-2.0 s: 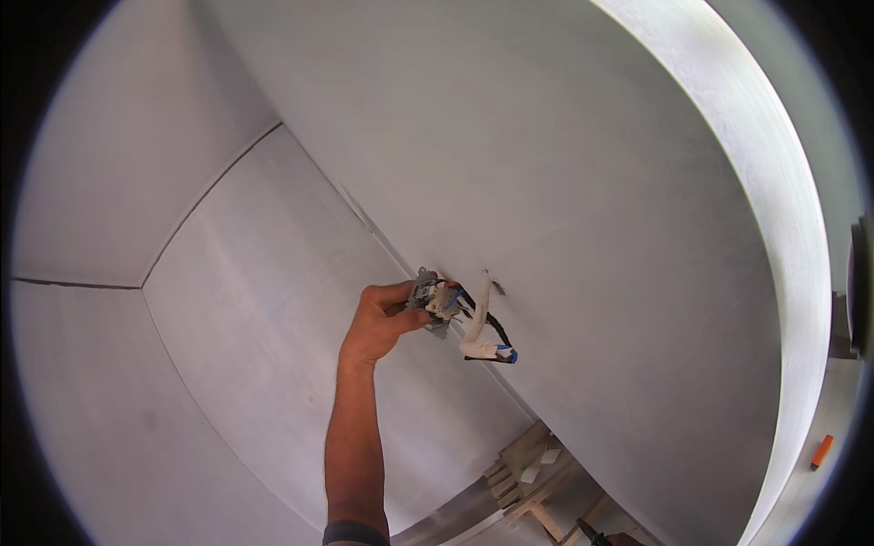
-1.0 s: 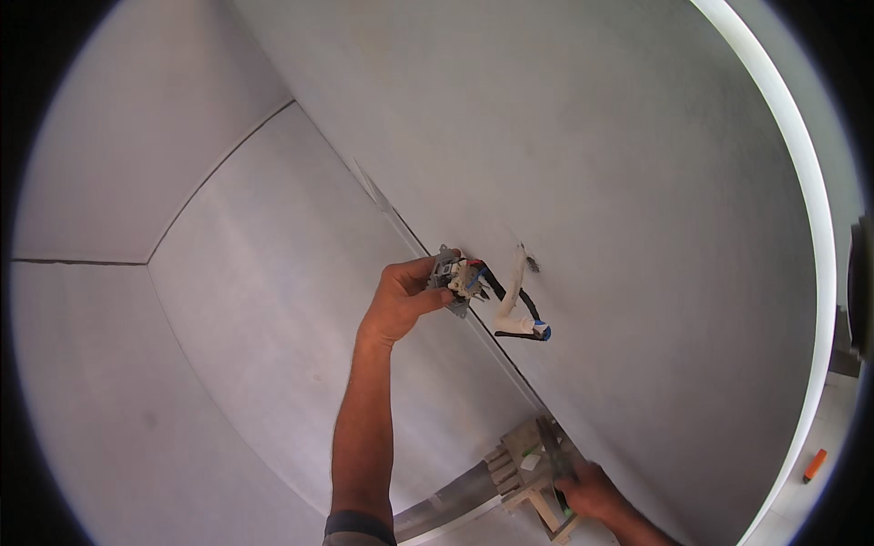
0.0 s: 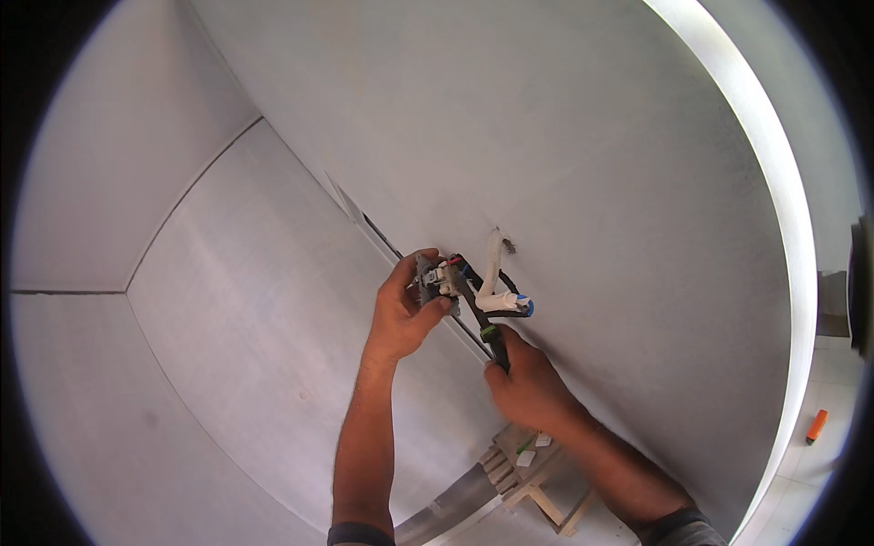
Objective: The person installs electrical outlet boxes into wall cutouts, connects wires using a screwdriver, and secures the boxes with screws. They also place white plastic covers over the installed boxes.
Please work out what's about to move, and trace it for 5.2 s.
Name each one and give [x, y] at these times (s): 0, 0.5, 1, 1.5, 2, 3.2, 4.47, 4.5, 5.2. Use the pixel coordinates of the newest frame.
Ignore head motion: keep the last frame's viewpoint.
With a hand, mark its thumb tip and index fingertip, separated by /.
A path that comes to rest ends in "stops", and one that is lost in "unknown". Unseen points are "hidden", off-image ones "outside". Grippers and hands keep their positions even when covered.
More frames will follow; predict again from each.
metal-framed switch module with black center: [437, 281] [446, 282] [451, 280] [457, 284] stops
metal-framed switch module with black center: hidden hidden hidden [431, 285] [425, 277] [428, 271] [449, 267] [457, 268] hidden
green and black pliers: [486, 325] [493, 325] [495, 323] [528, 364] [524, 378] [521, 392] [545, 394] [550, 394] [642, 457]
left hand: [448, 302]/[436, 252] [463, 301]/[440, 252] [468, 297]/[438, 241] [451, 310]/[409, 269] [419, 293]/[424, 279] [427, 288]/[429, 265] [459, 281]/[442, 250] [463, 281]/[447, 251] [501, 432]/[492, 423]
right hand: [491, 368]/[495, 338] [493, 366]/[495, 350] [497, 363]/[502, 343] [527, 400]/[525, 385] [529, 411]/[523, 398] [521, 417]/[515, 416] [544, 411]/[540, 408] [547, 411]/[544, 408] [643, 461]/[646, 468]

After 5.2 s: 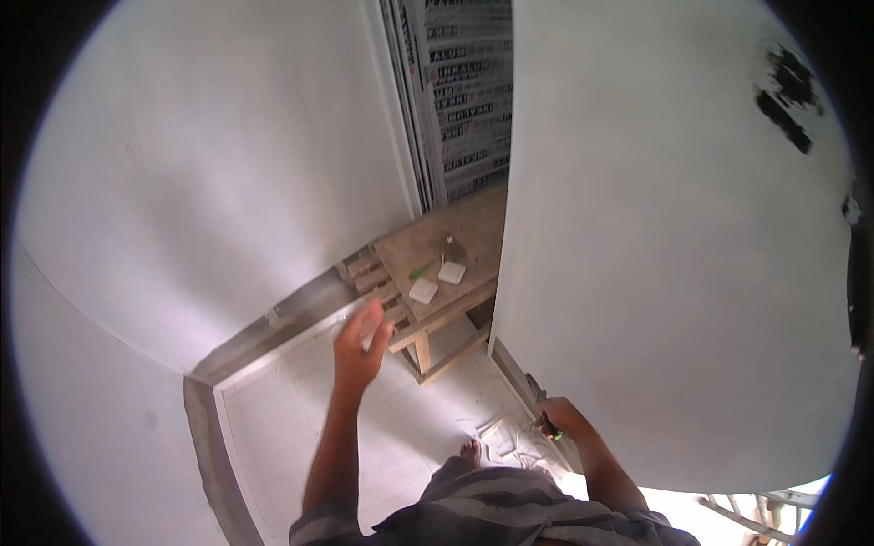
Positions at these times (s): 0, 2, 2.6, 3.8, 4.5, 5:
green and black pliers: [544, 409] [484, 262] [484, 262] [484, 262] hidden hidden
left hand: [390, 326]/[376, 303] [414, 356]/[413, 357] [553, 317]/[555, 325] [827, 310]/[832, 275] unknown
right hand: [538, 407]/[537, 414] [488, 315]/[491, 316] [726, 421]/[724, 417] unknown

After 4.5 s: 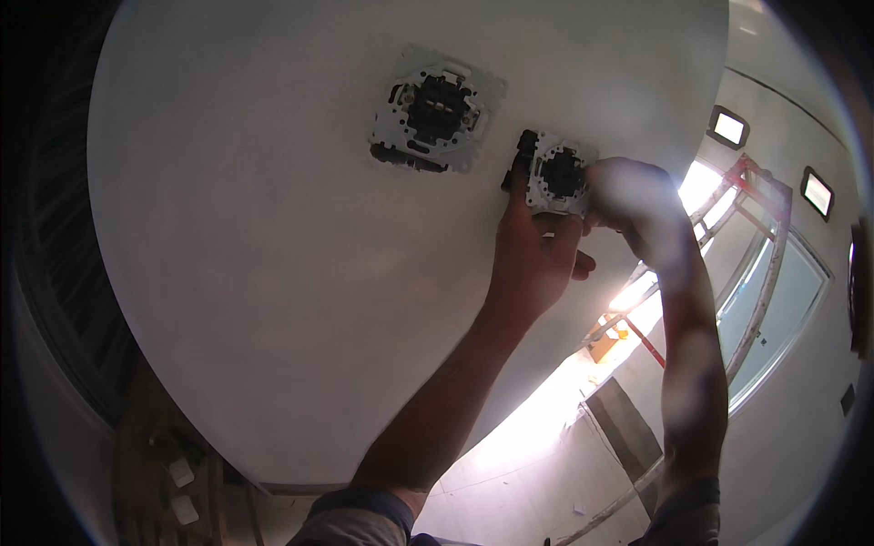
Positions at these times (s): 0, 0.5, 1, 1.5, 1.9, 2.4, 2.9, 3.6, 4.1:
metal-framed switch module with black center: [561, 173] [564, 179] [574, 187] [586, 185] [581, 189] [572, 179] [561, 185] [517, 180] [485, 171]
left hand: [574, 210]/[542, 168] [566, 205]/[557, 196] [578, 214]/[565, 198] [582, 203]/[573, 188] [574, 216]/[542, 183] [571, 201]/[548, 172] [569, 207]/[552, 184] [506, 205]/[505, 175] [492, 210]/[498, 148]
right hand: [604, 181]/[588, 176] [583, 197]/[580, 201] [585, 214]/[585, 212] [598, 189]/[587, 196] [588, 197]/[585, 203] [582, 184]/[583, 195] [580, 192]/[577, 204] [567, 191]/[552, 192] [550, 192]/[539, 194]

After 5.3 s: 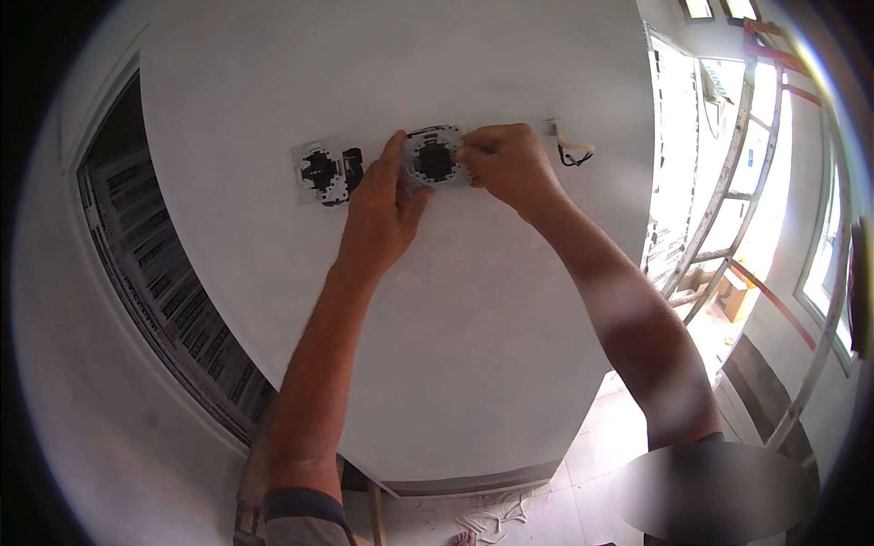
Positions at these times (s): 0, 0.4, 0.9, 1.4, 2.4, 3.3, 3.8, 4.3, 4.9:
left hand: [427, 191]/[403, 130] [426, 189]/[405, 128] [420, 176]/[404, 133] [424, 178]/[411, 125] [423, 177]/[414, 128] [435, 180]/[421, 125] [436, 180]/[421, 123] [480, 342]/[468, 291] [287, 491]/[288, 488]
right hand: [461, 153]/[459, 151] [464, 149]/[464, 147] [466, 152]/[468, 146] [463, 147]/[471, 146] [466, 150]/[480, 151] [470, 149]/[485, 149] [471, 149]/[485, 150] [551, 196]/[537, 193] [480, 543]/[484, 543]

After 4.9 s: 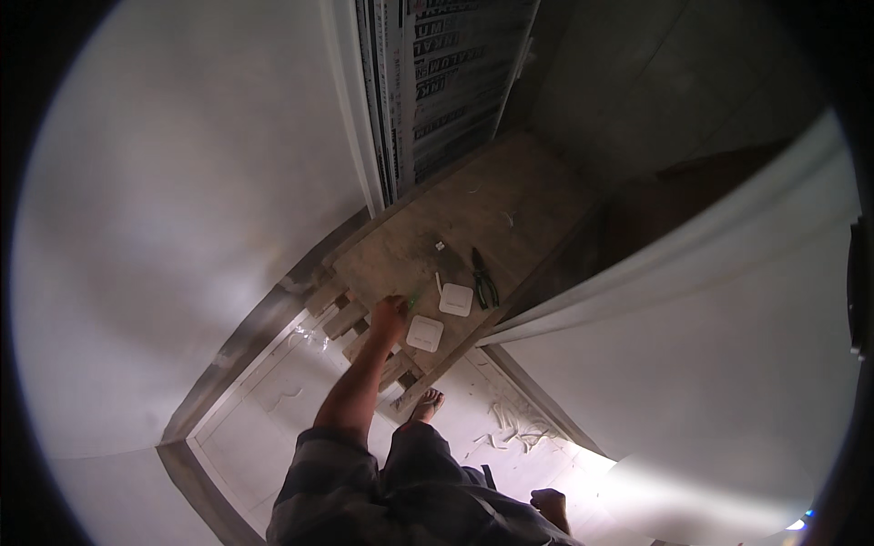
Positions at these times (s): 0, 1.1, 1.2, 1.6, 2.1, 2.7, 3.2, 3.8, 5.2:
left hand: [404, 303]/[407, 299] [428, 279]/[434, 273] [427, 272]/[429, 265] [491, 389]/[489, 381] [551, 416]/[548, 412] [791, 467]/[799, 453] unknown
right hand: [531, 494]/[532, 494] [525, 471]/[526, 472] [526, 455]/[526, 455] [500, 391]/[500, 383] [552, 419]/[549, 411] unknown

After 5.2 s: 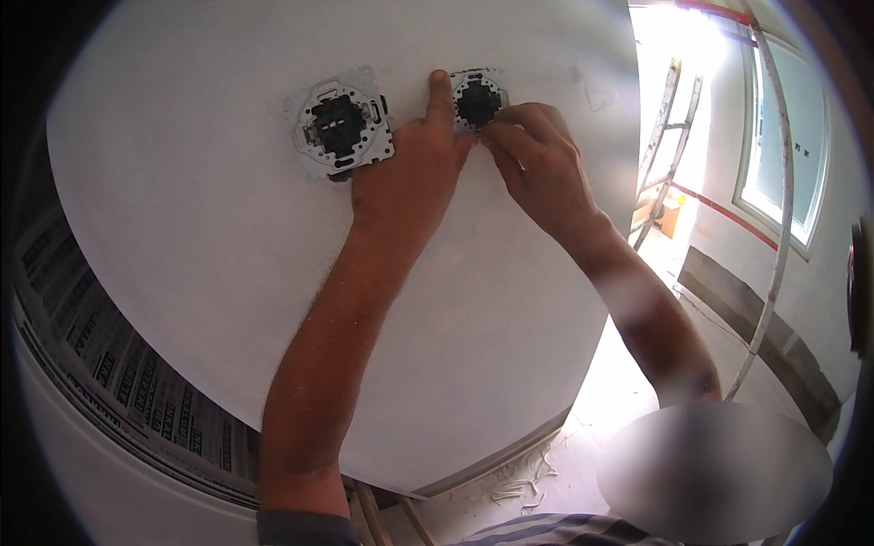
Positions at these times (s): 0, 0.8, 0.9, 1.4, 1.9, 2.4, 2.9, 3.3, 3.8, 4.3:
left hand: [465, 146]/[433, 83] [466, 148]/[435, 84] [465, 148]/[434, 84] [465, 144]/[432, 80] [466, 142]/[435, 80] [468, 143]/[437, 81] [472, 147]/[433, 84] [512, 186]/[464, 146] [569, 228]/[488, 168] [613, 231]/[505, 141]
right hand: [494, 144]/[490, 137] [502, 136]/[496, 132] [499, 139]/[496, 135] [498, 131]/[494, 125] [490, 136]/[498, 135] [497, 134]/[496, 129] [503, 129]/[513, 132] [507, 225]/[504, 214] [517, 264]/[512, 262] [520, 239]/[521, 222]

